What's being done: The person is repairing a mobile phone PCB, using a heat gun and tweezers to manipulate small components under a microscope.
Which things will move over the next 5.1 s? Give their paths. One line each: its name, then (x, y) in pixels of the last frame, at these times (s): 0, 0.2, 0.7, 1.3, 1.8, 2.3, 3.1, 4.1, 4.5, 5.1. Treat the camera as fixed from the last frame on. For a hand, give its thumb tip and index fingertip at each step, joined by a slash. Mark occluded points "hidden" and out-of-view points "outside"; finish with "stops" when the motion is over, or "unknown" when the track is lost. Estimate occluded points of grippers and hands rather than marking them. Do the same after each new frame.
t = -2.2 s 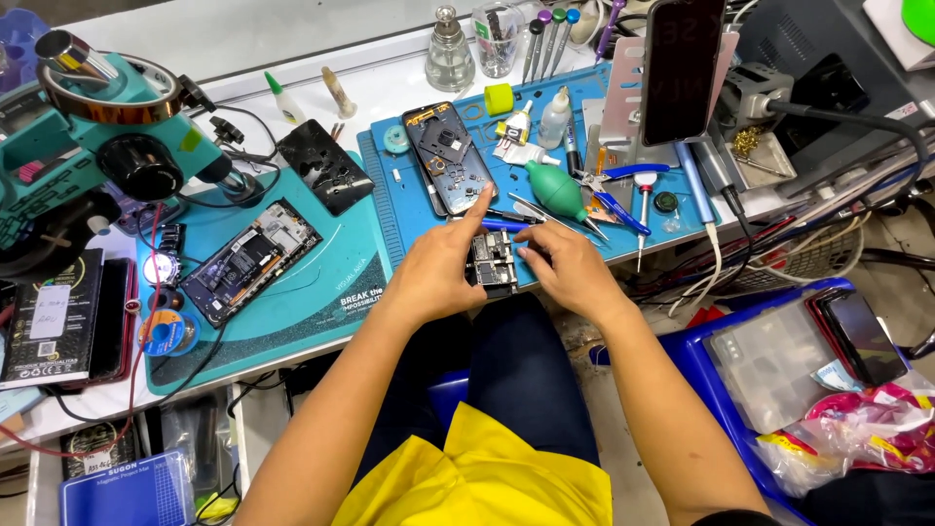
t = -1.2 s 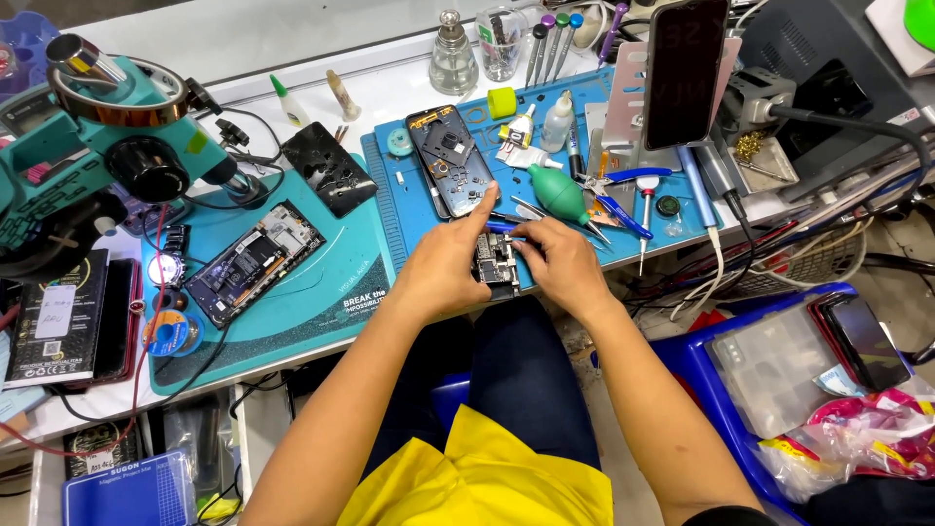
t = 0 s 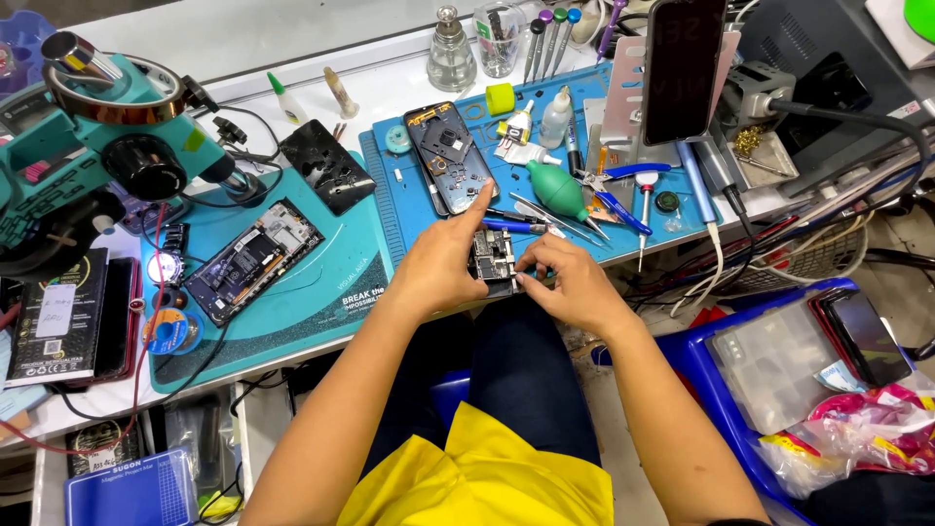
gray metal PCB clamp: (484, 282) (483, 282) (485, 284) (477, 273) (468, 270) stops
left hand: (474, 293)/(487, 184) (474, 292)/(485, 185) (473, 290)/(487, 184) (476, 284)/(484, 179) (469, 297)/(467, 188) (472, 272)/(453, 201) (468, 273)/(445, 198) (469, 274)/(451, 205) (474, 302)/(459, 206) (484, 291)/(461, 206)
right hand: (522, 282)/(518, 275) (519, 283)/(515, 263) (510, 290)/(504, 228) (498, 285)/(492, 213) (496, 289)/(494, 214) (498, 289)/(496, 214) (496, 289)/(490, 213) (501, 291)/(494, 212) (501, 291)/(494, 210) (520, 252)/(510, 205)

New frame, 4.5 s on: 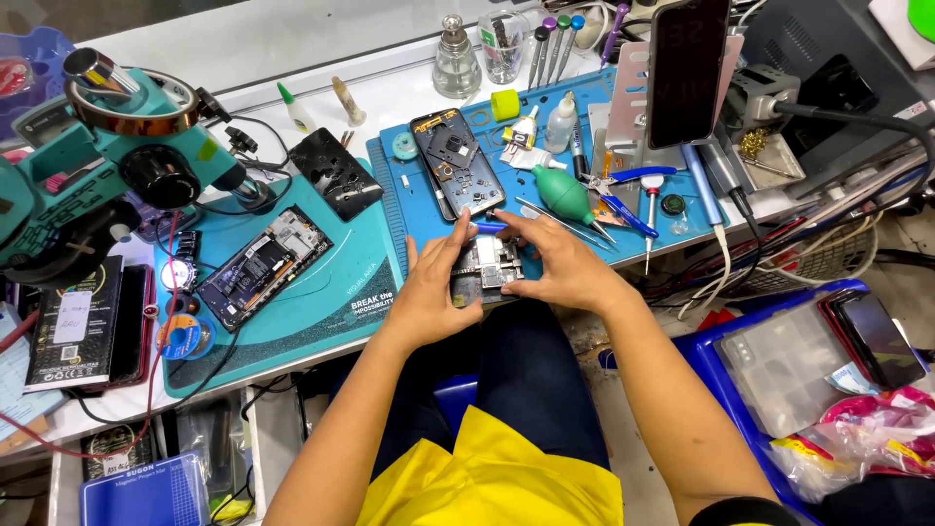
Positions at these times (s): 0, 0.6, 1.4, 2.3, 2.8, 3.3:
gray metal PCB clamp: (469, 278) (471, 275) (470, 277) (443, 265) (486, 277) (484, 271)
left hand: (481, 305)/(466, 210) (491, 294)/(468, 210) (493, 294)/(468, 209) (438, 286)/(437, 275) (428, 284)/(426, 278) (425, 280)/(419, 281)
right hand: (508, 293)/(501, 213) (527, 255)/(517, 209) (532, 244)/(520, 208) (452, 278)/(452, 282) (440, 278)/(440, 279) (433, 276)/(436, 269)

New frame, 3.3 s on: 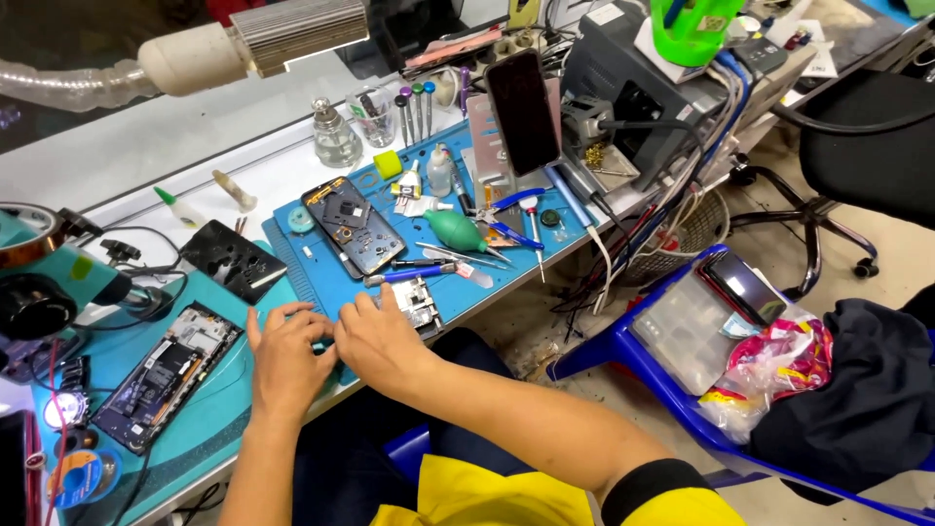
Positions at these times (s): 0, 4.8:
gray metal PCB clamp: (397, 316) (370, 341)
left hand: (342, 339)/(336, 342) outside/(219, 490)
right hand: (348, 334)/(349, 326) (478, 268)/(461, 249)

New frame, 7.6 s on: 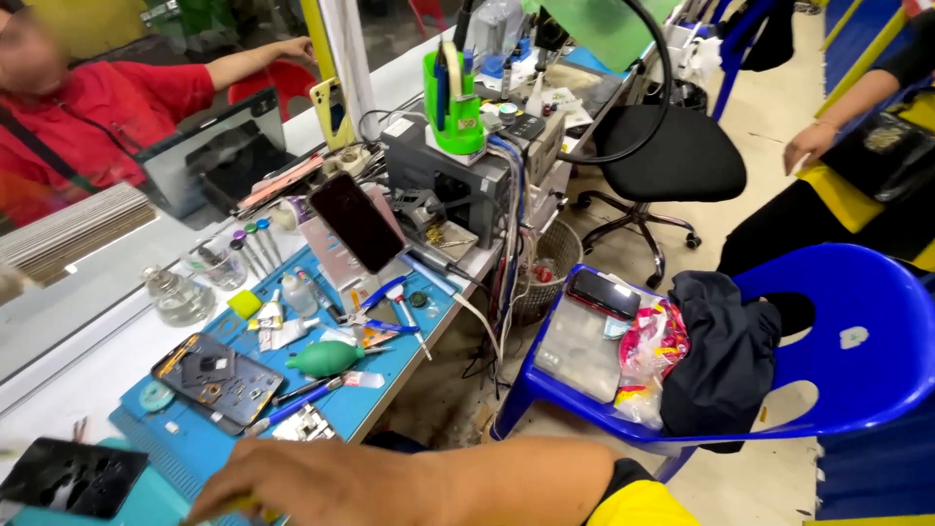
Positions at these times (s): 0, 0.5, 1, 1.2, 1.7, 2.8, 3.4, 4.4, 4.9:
metal tweezers: hidden (231, 525) (262, 518) (265, 523) hidden (204, 497) (197, 508) (281, 366) (127, 315)
amber flux syringe: hidden outside outside outside outside outside outside (197, 441) (133, 353)
left hand: (113, 509)/outside outside outside outside outside outside outside outside outside
right hand: outside/(199, 499) outside outside outside (266, 517)/(251, 509) (230, 515)/(205, 492) (222, 524)/(205, 519) (206, 429)/(204, 405) (136, 347)/(136, 341)

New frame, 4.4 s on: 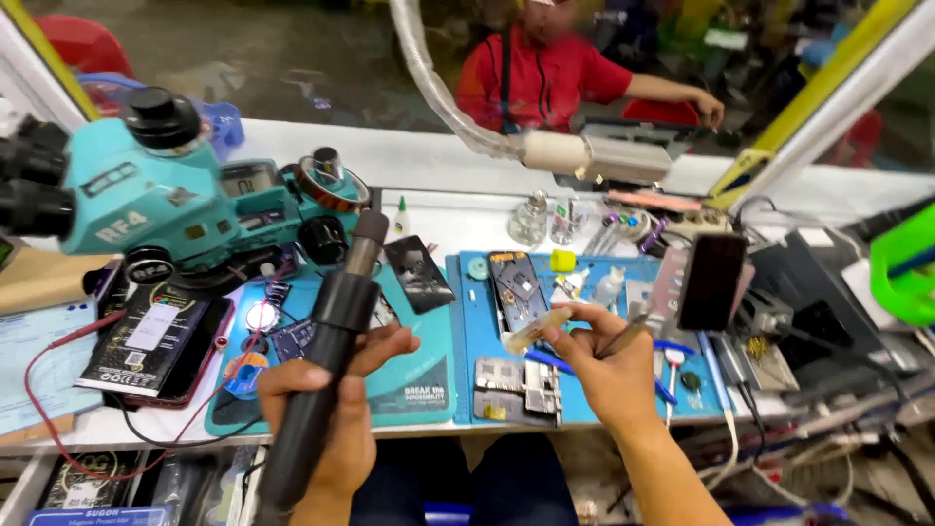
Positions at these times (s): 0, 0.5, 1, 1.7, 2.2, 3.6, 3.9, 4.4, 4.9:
black hot air gun with hose: (324, 358) outside (42, 361) (485, 344) (455, 349) (479, 372) (511, 372) (521, 365) (521, 369)
metal tweezers: (624, 338) (498, 208) (511, 210) (611, 416) (592, 417) (596, 428) stops
amber flux syringe: (536, 330) (480, 232) stops
left hand: (348, 384)/(321, 379) outside unknown
right hand: (546, 329)/(550, 312) (484, 230)/(486, 226) (489, 228)/(505, 212) (615, 427)/(615, 413) (592, 422)/(592, 411) (594, 432)/(592, 423) stops

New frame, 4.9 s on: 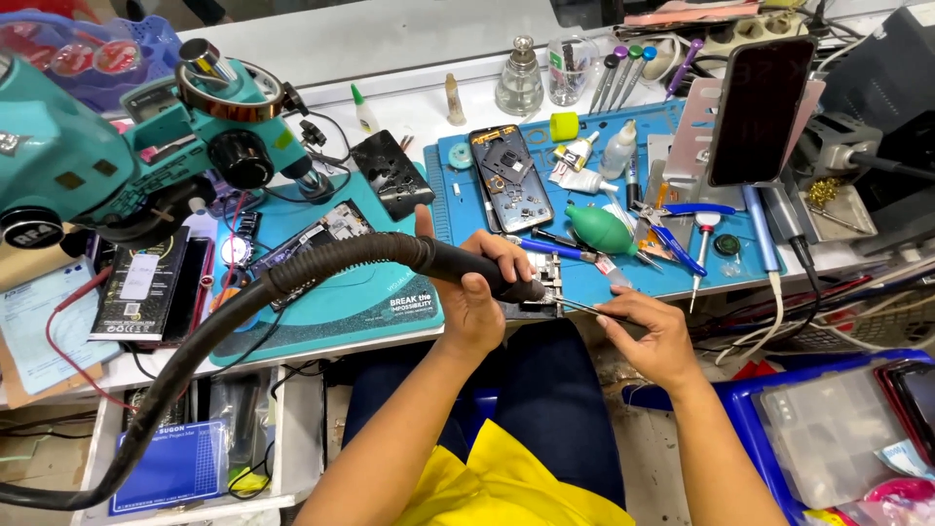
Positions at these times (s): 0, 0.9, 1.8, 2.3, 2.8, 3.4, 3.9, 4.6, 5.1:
black hot air gun with hose: (475, 272) (486, 269) (443, 311) (437, 285) (492, 266) (497, 256) stops
left hand: (465, 279)/(425, 194) (480, 276)/(453, 196) (427, 329)/(369, 216) (430, 309)/(381, 199) (491, 266)/(482, 174) (490, 260)/(492, 182) (489, 263)/(479, 182) (489, 265)/(485, 187) (488, 261)/(477, 185)
right hand: (602, 318)/(599, 311) (603, 316)/(599, 311) (608, 310)/(607, 300) (614, 308)/(611, 296) (609, 314)/(605, 307) stops

